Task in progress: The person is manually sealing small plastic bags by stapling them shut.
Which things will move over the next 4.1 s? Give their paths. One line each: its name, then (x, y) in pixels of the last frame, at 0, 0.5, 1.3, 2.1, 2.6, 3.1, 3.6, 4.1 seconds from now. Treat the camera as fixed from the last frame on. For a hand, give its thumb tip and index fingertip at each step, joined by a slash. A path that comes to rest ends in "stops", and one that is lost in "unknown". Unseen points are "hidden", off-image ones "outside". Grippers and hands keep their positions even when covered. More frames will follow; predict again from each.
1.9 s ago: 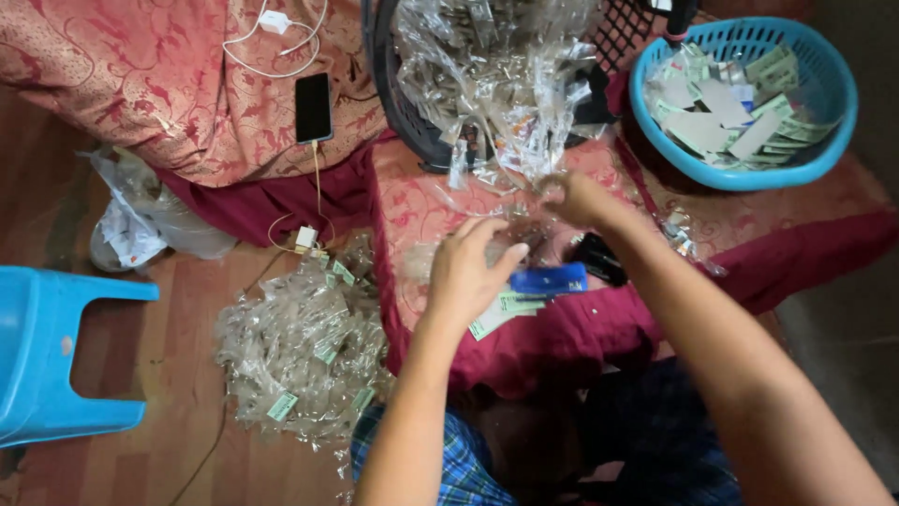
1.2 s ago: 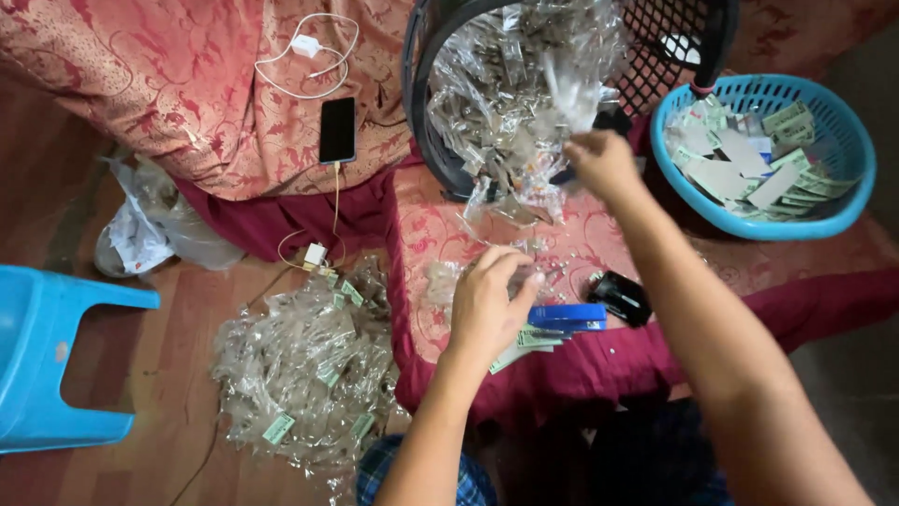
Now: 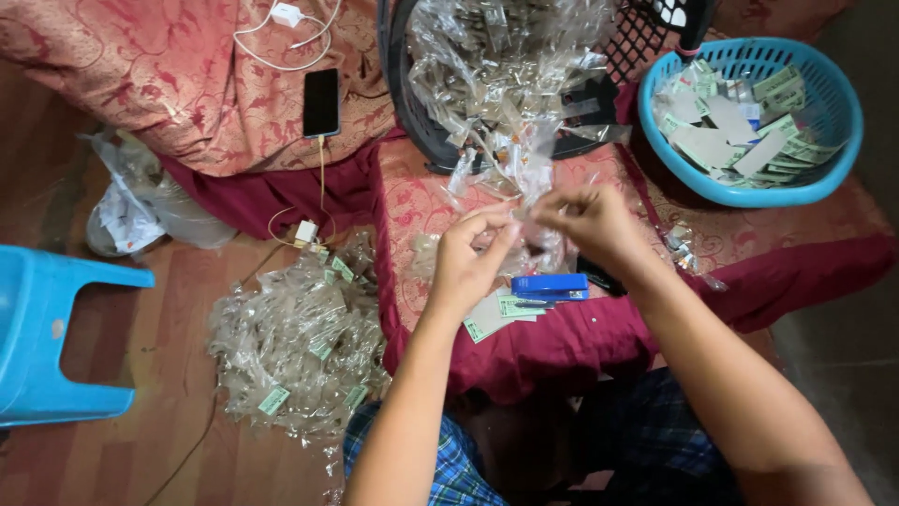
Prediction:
bunch of small clear plastic bags: (531, 194) (453, 195) (467, 176) (551, 224) (521, 234) (527, 240) (528, 242) (502, 238)
left hand: (513, 227)/(516, 222) (466, 214)/(476, 191) (484, 209)/(491, 213) (542, 236)/(547, 235) (514, 231)/(494, 177) (522, 233)/(504, 174) (528, 235)/(513, 185) (502, 218)/(508, 225)
right hand: (524, 221)/(525, 212) (534, 227)/(530, 221) (493, 253)/(480, 261) (582, 172)/(580, 177) (520, 214)/(551, 157) (506, 221)/(513, 208) (513, 224)/(524, 216) (554, 219)/(551, 210)

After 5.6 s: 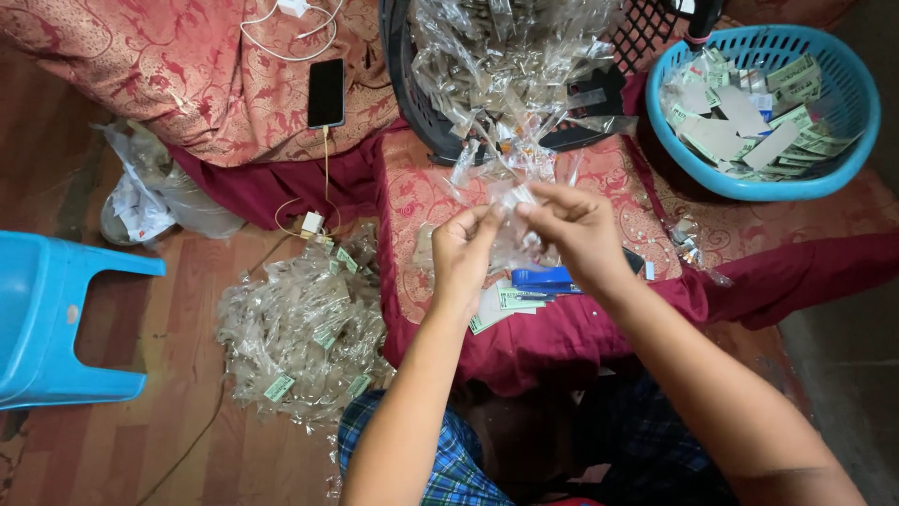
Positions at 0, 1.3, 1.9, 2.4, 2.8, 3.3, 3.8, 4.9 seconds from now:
bunch of small clear plastic bags: (510, 225) (500, 249) (516, 239) (506, 230) (517, 246) (516, 236) (488, 241) (530, 233)
left hand: (501, 207)/(512, 209) (498, 213)/(502, 226) (527, 232)/(532, 234) (501, 213)/(512, 215) (514, 216)/(523, 215) (519, 215)/(524, 218) (488, 208)/(490, 221) (536, 235)/(546, 237)
right hand: (515, 208)/(521, 181) (554, 208)/(553, 209) (538, 192)/(530, 171) (528, 193)/(540, 187) (499, 214)/(512, 186) (513, 195)/(516, 194) (549, 215)/(550, 205) (531, 194)/(545, 189)

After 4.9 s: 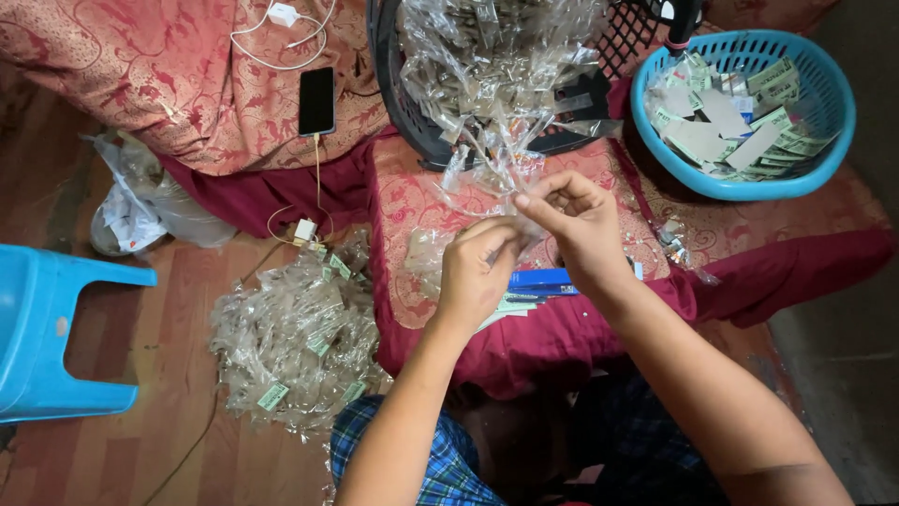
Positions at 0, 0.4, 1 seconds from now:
bunch of small clear plastic bags: (517, 236) (486, 238) (504, 248)
left hand: (523, 237)/(532, 240) (478, 211)/(487, 212) (499, 212)/(509, 211)
right hand: (517, 198)/(531, 193) (499, 220)/(502, 195) (500, 205)/(500, 200)

